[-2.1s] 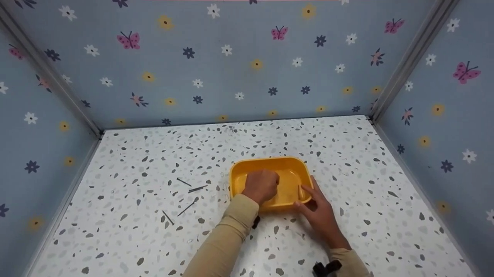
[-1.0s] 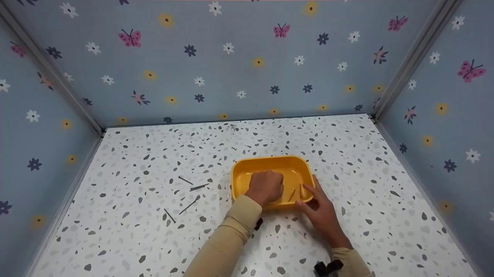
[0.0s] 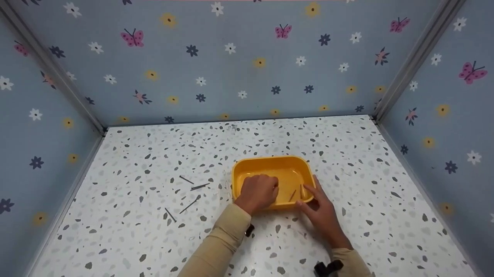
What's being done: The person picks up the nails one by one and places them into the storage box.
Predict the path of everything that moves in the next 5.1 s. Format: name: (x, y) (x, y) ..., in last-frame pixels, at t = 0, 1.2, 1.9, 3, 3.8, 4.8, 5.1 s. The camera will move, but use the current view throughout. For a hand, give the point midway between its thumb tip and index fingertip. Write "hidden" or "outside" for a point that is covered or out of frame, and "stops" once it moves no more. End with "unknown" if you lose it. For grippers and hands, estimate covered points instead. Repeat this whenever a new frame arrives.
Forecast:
left hand: (270, 183) (256, 181) (245, 180) (237, 176) (233, 177) (217, 181) (212, 185)

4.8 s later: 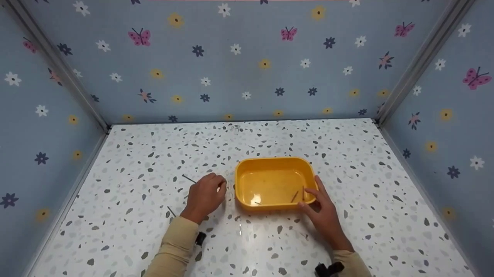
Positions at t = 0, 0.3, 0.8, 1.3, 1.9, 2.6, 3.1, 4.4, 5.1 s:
left hand: (220, 180) (215, 184) (202, 187) (191, 190) (191, 185) (192, 192) (191, 193) (189, 193) (189, 185)

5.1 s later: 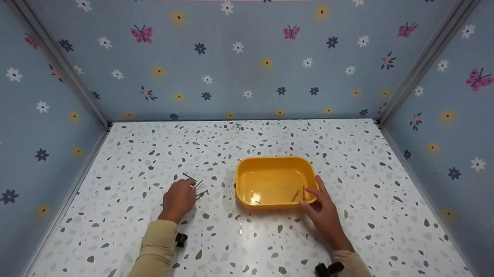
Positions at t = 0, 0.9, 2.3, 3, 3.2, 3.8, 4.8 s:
thin metal nail: (198, 185) (200, 183) (205, 181) (209, 180) (209, 179) (213, 177) (234, 171)
left hand: (190, 183) (193, 185) (199, 181) (203, 180) (205, 180) (210, 177) (230, 171)

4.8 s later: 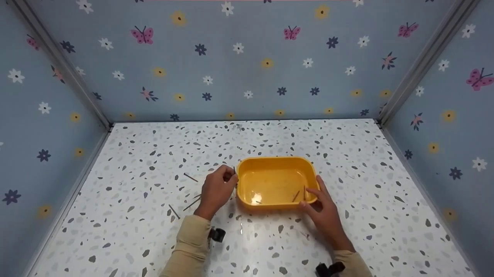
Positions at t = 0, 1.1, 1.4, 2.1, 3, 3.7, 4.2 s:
thin metal nail: (235, 172) (255, 176) (258, 178) (264, 178) (273, 182) (285, 187) (285, 187)
left hand: (231, 172) (251, 178) (253, 178) (258, 180) (265, 182) (275, 186) (274, 186)

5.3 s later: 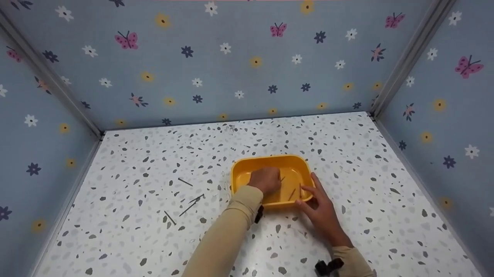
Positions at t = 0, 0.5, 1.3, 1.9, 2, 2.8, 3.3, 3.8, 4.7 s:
thin metal nail: (283, 179) (289, 193) stops
left hand: (271, 180) (273, 182) (272, 187) (270, 188) (269, 187) (269, 185) (269, 186) (267, 185) (252, 182)

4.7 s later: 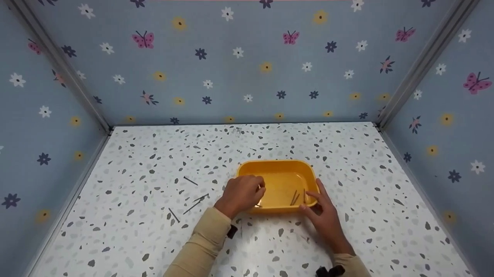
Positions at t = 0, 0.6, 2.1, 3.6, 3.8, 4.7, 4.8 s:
left hand: (258, 184) (252, 186) (234, 181) (195, 180) (194, 182) (192, 187) (191, 187)

